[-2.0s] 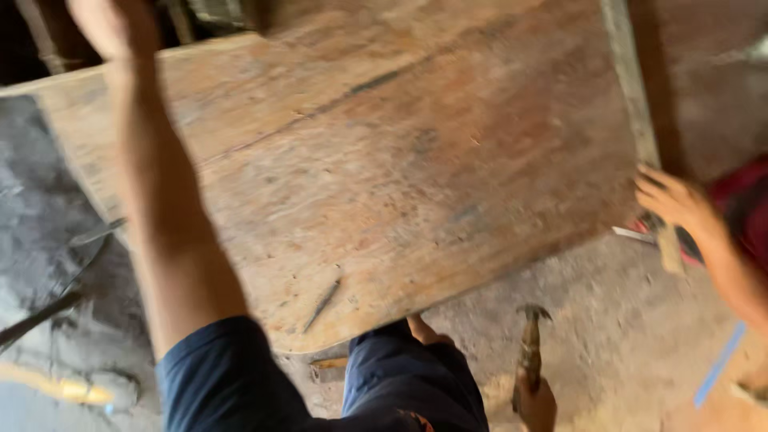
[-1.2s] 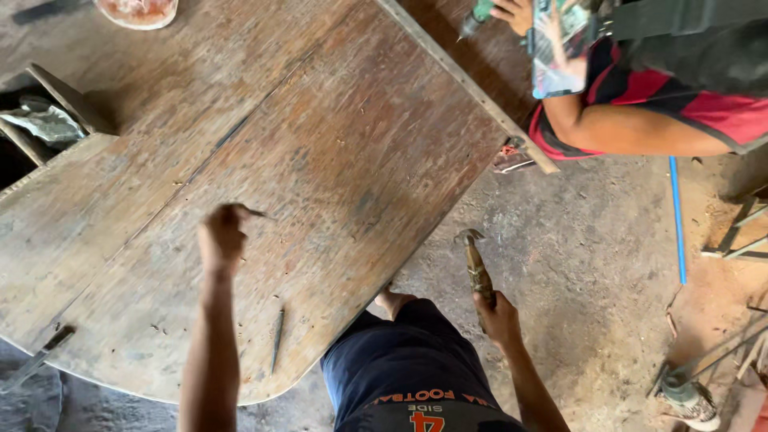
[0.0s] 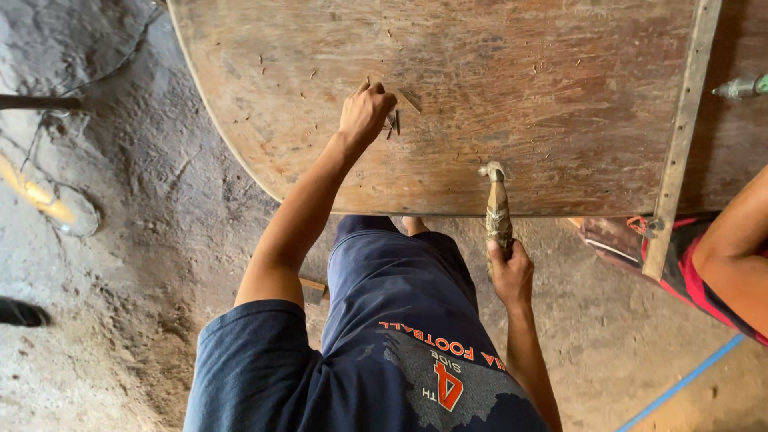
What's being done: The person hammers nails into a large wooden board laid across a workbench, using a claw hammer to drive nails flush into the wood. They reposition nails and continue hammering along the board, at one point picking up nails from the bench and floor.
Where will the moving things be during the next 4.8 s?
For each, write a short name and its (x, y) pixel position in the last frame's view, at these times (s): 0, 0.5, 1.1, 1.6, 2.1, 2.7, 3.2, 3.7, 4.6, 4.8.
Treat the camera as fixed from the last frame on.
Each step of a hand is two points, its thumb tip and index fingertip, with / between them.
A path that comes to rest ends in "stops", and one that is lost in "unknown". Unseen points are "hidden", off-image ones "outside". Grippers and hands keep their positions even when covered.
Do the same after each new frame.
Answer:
claw hammer with wrapped wooden handle: (498, 210) (490, 200) (571, 105) (611, 21) (576, 0) outside (634, 4) outside outside outside
left hand: (391, 106)/(393, 107) (417, 97)/(426, 85) outside outside outside outside outside outside stops
right hand: (490, 241)/(498, 252) (481, 229)/(483, 238) (562, 127)/(555, 138) (593, 50)/(588, 60) (562, 35)/(566, 45) (594, 23)/(602, 21) (596, 12)/(603, 17) (569, 26)/(582, 27) (569, 22)/outside (555, 28)/outside

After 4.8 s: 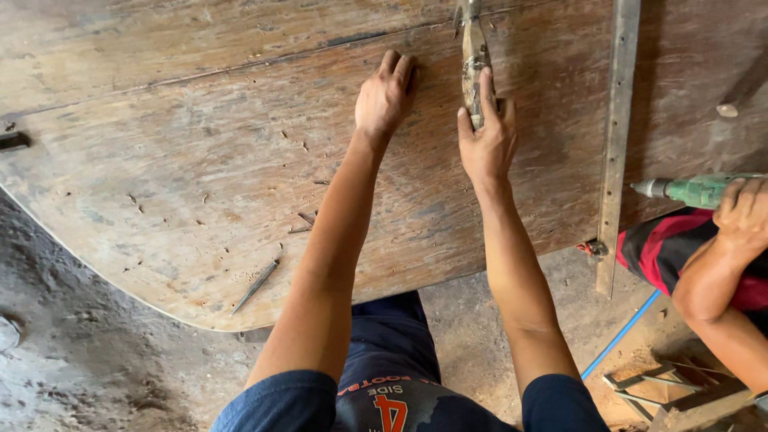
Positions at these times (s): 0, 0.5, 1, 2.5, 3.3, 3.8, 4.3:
claw hammer with wrapped wooden handle: (475, 60) (471, 62) (504, 63) (487, 53) (473, 59) (476, 84) (497, 74)
right hand: (465, 111)/(492, 72) (459, 115)/(482, 65) (490, 122)/(524, 77) (488, 86)/(499, 32) (467, 92)/(488, 39) (467, 100)/(487, 65) (487, 89)/(500, 82)

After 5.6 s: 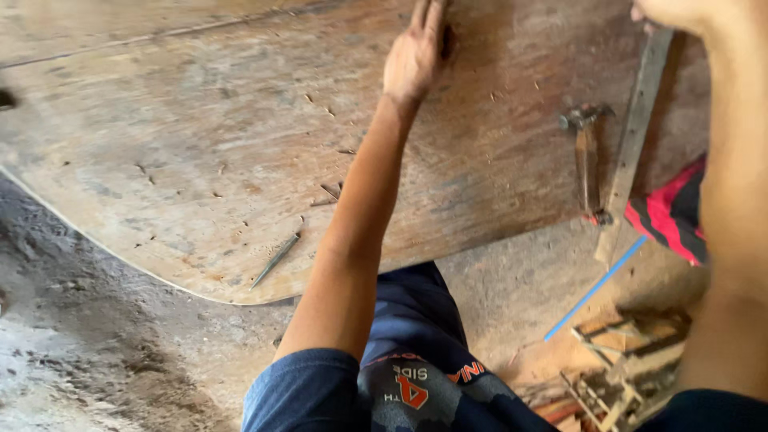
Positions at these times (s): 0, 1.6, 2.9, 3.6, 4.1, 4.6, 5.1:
claw hammer with wrapped wooden handle: hidden outside hidden hidden (590, 2) (575, 38) (561, 73)
left hand: (454, 30)/outside (451, 34)/(447, 1) (451, 26)/(453, 7) (452, 28)/(454, 13) stops
right hand: (603, 1)/(625, 8) outside outside outside/(670, 4) (643, 15)/outside unknown

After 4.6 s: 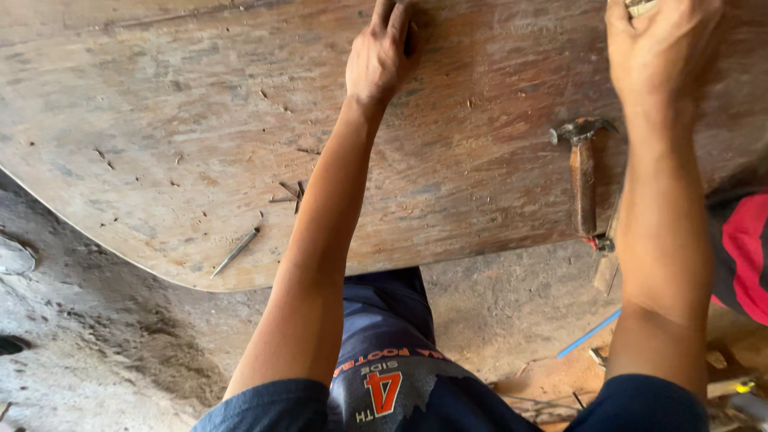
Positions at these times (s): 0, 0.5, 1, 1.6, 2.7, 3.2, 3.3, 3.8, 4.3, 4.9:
claw hammer with wrapped wooden handle: (544, 40) (525, 80) (492, 69) (503, 122) (374, 176) (369, 174) (375, 185) stops
orange-handled pincers: hidden hidden hidden hidden hidden outside outside outside (479, 97) outside

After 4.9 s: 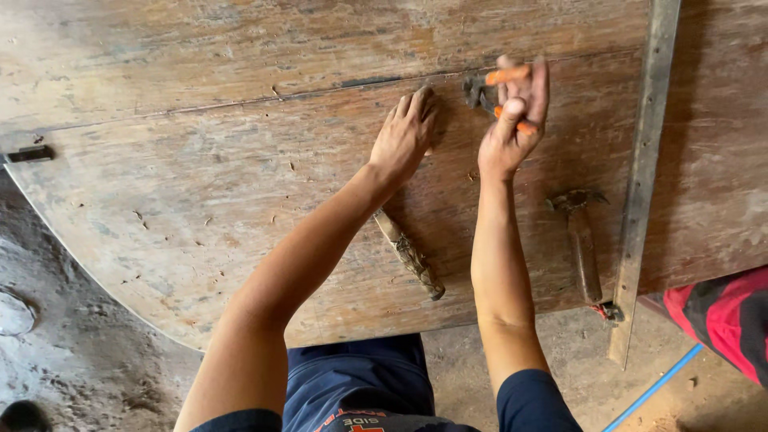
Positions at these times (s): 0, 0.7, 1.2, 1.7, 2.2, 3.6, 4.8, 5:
orange-handled pincers: (498, 96) (502, 58) (478, 35) (472, 26) (502, 50) outside hidden hidden
left hand: (426, 145)/(438, 98) (429, 134)/(440, 107) (440, 132)/(441, 113) (440, 127)/(441, 111) (438, 130)/(439, 114) (442, 124)/(444, 112) (295, 259)/(306, 247) (300, 260)/(310, 247)
right hand: (516, 108)/(537, 65) (535, 25)/(513, 29) outside/(498, 4) outside outside/(494, 16) outside (395, 277)/(422, 244) (401, 275)/(424, 251)

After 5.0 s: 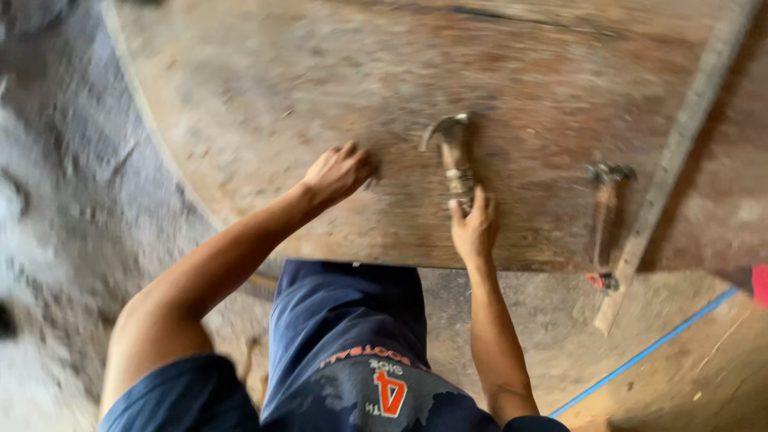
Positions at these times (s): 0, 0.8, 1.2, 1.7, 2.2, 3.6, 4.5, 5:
claw hammer with wrapped wooden handle: (456, 172) (510, 210) (530, 185) (597, 117) (608, 129) (567, 143) (612, 134) (618, 159)
left hand: (362, 173)/(373, 164) (553, 42)/(554, 36) (552, 44)/(554, 38) (546, 47)/(550, 41) (518, 57)/(530, 35) (489, 65)/(494, 56) (497, 59)/(498, 57) (497, 59)/(498, 57)
right hand: (452, 204)/(477, 187) (493, 239)/(492, 237) (507, 209)/(520, 211) (560, 155)/(576, 149) (563, 150)/(582, 141) (555, 148)/(535, 140) (561, 142)/(586, 136) (575, 171)/(617, 168)

